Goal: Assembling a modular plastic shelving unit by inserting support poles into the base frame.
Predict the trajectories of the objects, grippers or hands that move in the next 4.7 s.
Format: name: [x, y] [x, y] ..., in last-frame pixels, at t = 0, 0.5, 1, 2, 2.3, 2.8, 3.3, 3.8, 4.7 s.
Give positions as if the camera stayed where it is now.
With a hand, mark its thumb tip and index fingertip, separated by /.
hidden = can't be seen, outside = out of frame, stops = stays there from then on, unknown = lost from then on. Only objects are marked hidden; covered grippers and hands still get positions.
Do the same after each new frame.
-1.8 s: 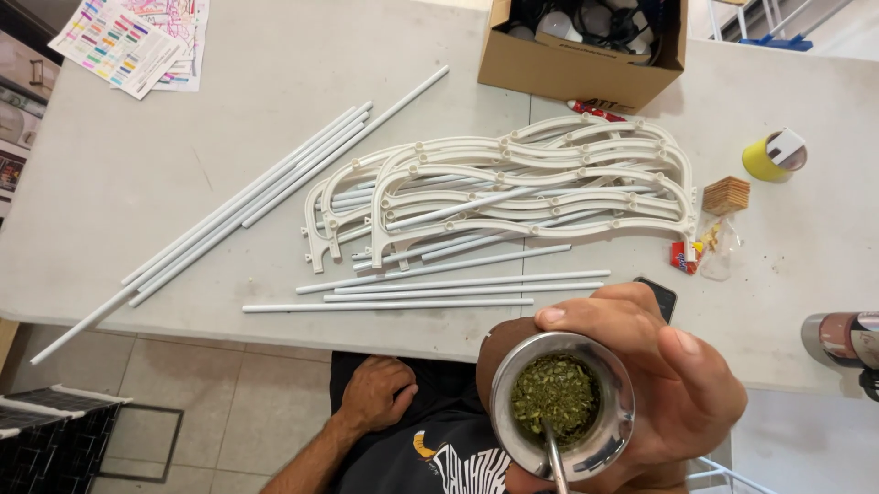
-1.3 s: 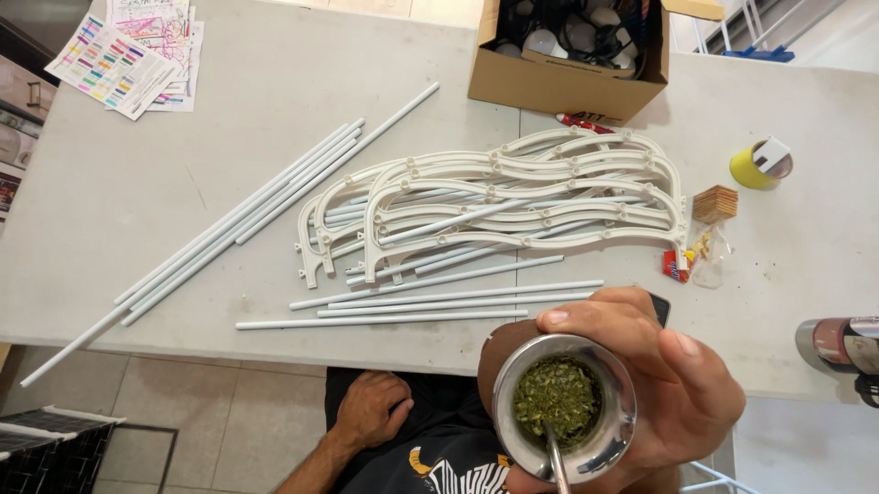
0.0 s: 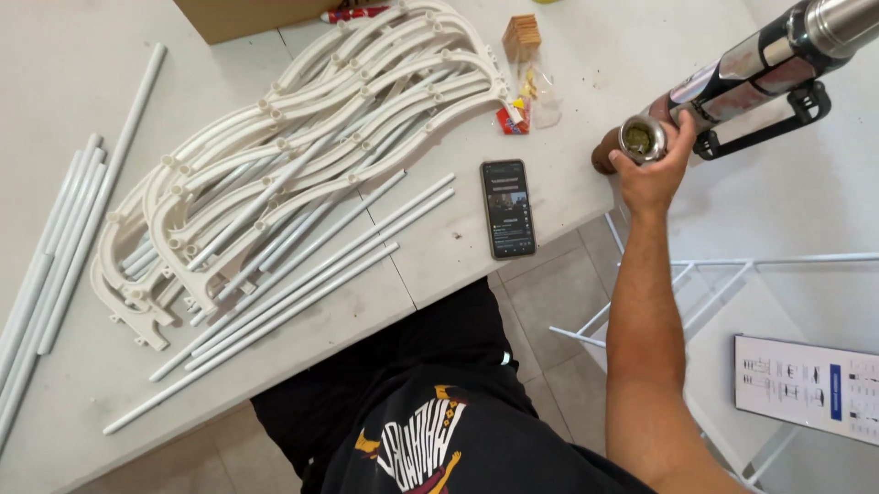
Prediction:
black smartphone: [508, 209] [508, 209] [508, 209] [508, 209] [508, 209] [508, 209] [508, 209] [533, 206] [228, 65]
right hand: [617, 154]/[690, 113] [624, 179]/[706, 141] [550, 232]/[588, 207] [458, 257]/[472, 232] [459, 253]/[466, 244] [453, 257]/[462, 248] [535, 243]/[605, 206] [551, 250]/[572, 229] [445, 248]/[488, 187]

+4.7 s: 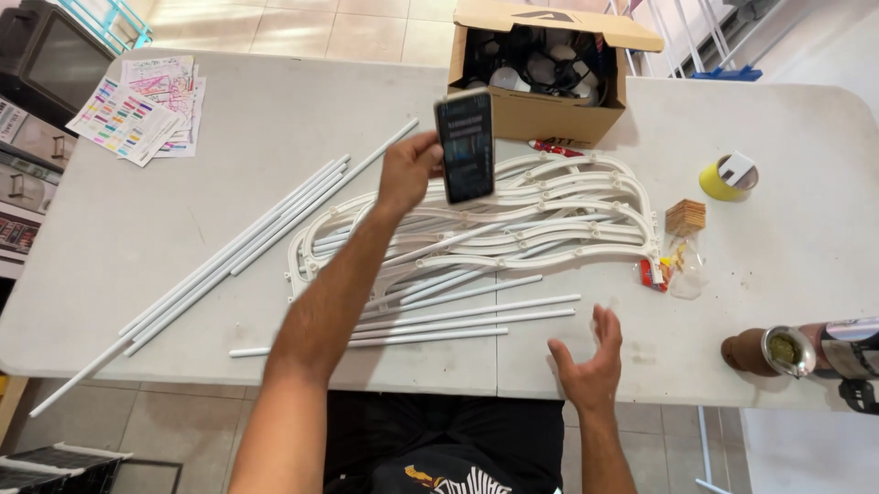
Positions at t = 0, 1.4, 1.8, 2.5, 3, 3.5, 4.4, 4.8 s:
black smartphone: [466, 147] [470, 116] [470, 116] [467, 121] [461, 128] [498, 195] [504, 206] [508, 207]
left hand: [441, 149]/[450, 133] [421, 111]/[424, 100] [420, 349]/[428, 348] [460, 83]/[461, 89] [452, 86]/[459, 93] [415, 196]/[422, 182] [403, 209]/[414, 192] [405, 208]/[416, 189]
right hand: [547, 345]/[608, 312] [551, 361]/[574, 339] [553, 363]/[574, 341] [497, 296]/[510, 274] [542, 321]/[546, 298] [564, 253]/[583, 182] [623, 312]/[611, 187] [628, 317]/[618, 188]

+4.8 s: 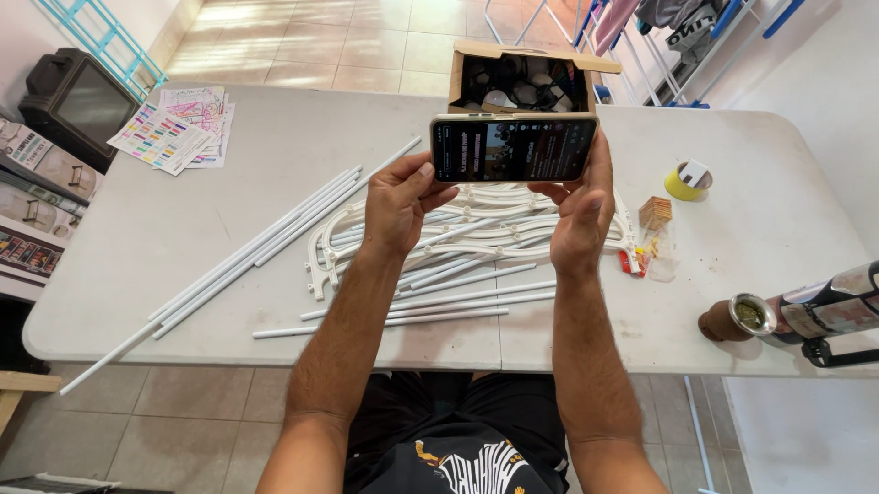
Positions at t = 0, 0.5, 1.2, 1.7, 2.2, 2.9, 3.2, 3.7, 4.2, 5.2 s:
black smartphone: [514, 148] [512, 147] [511, 146] [510, 146] [494, 124] [470, 122] [468, 122] stops
left hand: [428, 165]/[436, 151] [427, 164]/[436, 151] [425, 164]/[434, 151] [425, 163]/[433, 149] [440, 101]/[454, 96] [454, 89]/[466, 92] [453, 87]/[465, 91] [452, 84]/[462, 86] [449, 88]/[460, 93] [434, 76]/[439, 71]
right hand: [610, 200]/[596, 124] [610, 199]/[596, 122] [607, 197]/[593, 120] [605, 197]/[591, 124] [560, 182]/[543, 150] [578, 322]/[577, 315] [563, 320]/[566, 317] stops

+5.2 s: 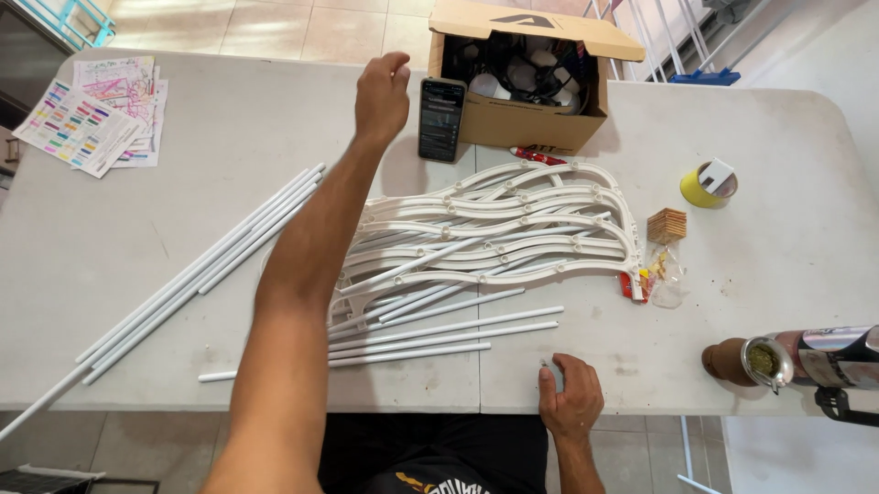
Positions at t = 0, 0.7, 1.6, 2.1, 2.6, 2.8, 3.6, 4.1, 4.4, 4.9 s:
open pack of crackers: [666, 233] [666, 233] [666, 233] [673, 233] [667, 304] [665, 336] [682, 329] [652, 299] [649, 303] [688, 328]
left hand: [401, 72]/[408, 62] [363, 383]/[369, 375] [396, 379]/[393, 372] [403, 378]/[392, 368] [407, 383]/[398, 369] [405, 395]/[401, 379] [408, 388]/[400, 375] stops
right hand: [547, 367]/[554, 359] [542, 363]/[553, 359] [647, 308]/[686, 303] [703, 246]/[704, 243] [715, 328]/[714, 326] [708, 381]/[711, 377] [670, 363]/[707, 362] [660, 305]/[652, 300] [673, 308]/[663, 309] [633, 277]/[644, 249]

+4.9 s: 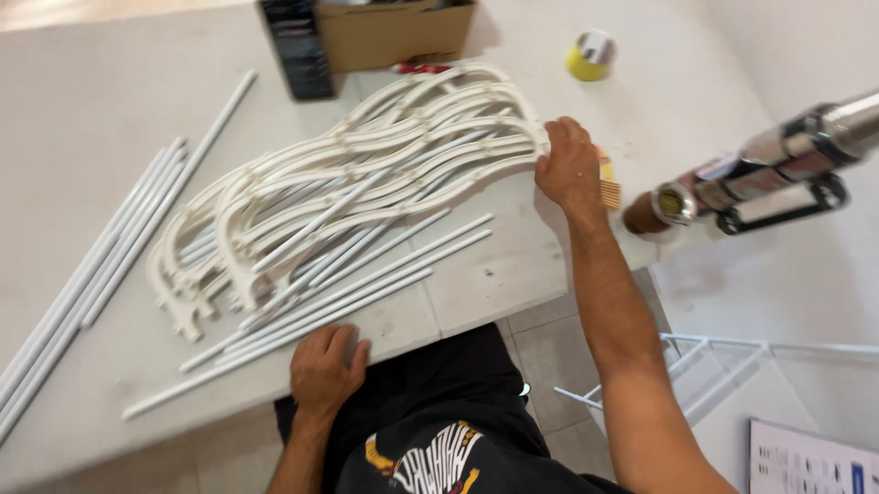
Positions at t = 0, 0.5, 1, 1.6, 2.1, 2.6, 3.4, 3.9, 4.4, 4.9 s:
stack of wavy white plastic frames: [378, 172] [392, 169] [380, 175] [366, 168] [314, 174] [363, 135] [437, 219] [488, 173] [541, 164] [557, 139]
white pole: [277, 343] [277, 343] [277, 343] [277, 343] [277, 343] [277, 343] [277, 343] [277, 343] [277, 343] [257, 357]
left hand: [364, 340]/[352, 330] [363, 339]/[350, 332] [362, 340]/[350, 334] [363, 340]/[352, 336] [362, 341]/[351, 336] [363, 344]/[351, 339] [449, 373]/[446, 363] [506, 322]/[500, 306] [435, 289]/[424, 247] [391, 266]/[372, 236]
right hand: [546, 164]/[549, 134] [398, 169]/[374, 130] [392, 187]/[374, 144] [386, 174]/[355, 144] [356, 177]/[332, 131] [361, 110]/[380, 32] [443, 278]/[459, 236] [477, 295]/[511, 240] [529, 223]/[536, 203] [540, 196]/[548, 186]

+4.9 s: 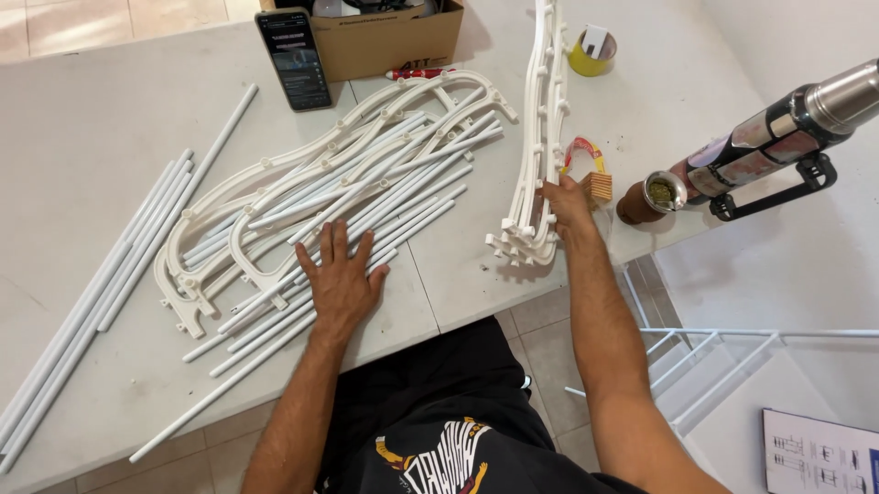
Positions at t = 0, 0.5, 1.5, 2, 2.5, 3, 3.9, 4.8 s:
stack of wavy white plastic frames: [541, 130] [537, 134] [508, 158] stops
pair of white poles: [391, 172] [391, 172] [391, 172] [391, 172] [386, 160] [383, 158] [14, 253] [12, 239]
white pole: [264, 357] [226, 359] [227, 348] stops
white pole: hidden hidden [7, 265] [34, 269] [37, 270] [37, 270] [37, 270] [29, 254]
left hand: [388, 263]/[368, 235] [359, 266]/[341, 242] [38, 297]/outside [122, 236]/[99, 217] [338, 207]/[324, 186] [323, 178]/[325, 175] [12, 312]/[5, 308] [74, 265]/[4, 259]
right hand: [530, 187]/[538, 179] [544, 194]/[566, 172] [428, 312]/[427, 303] [416, 308]/[412, 311] [411, 311]/[413, 313] [410, 312]/[414, 314] [425, 307]/[422, 312] [428, 307]/[427, 313]

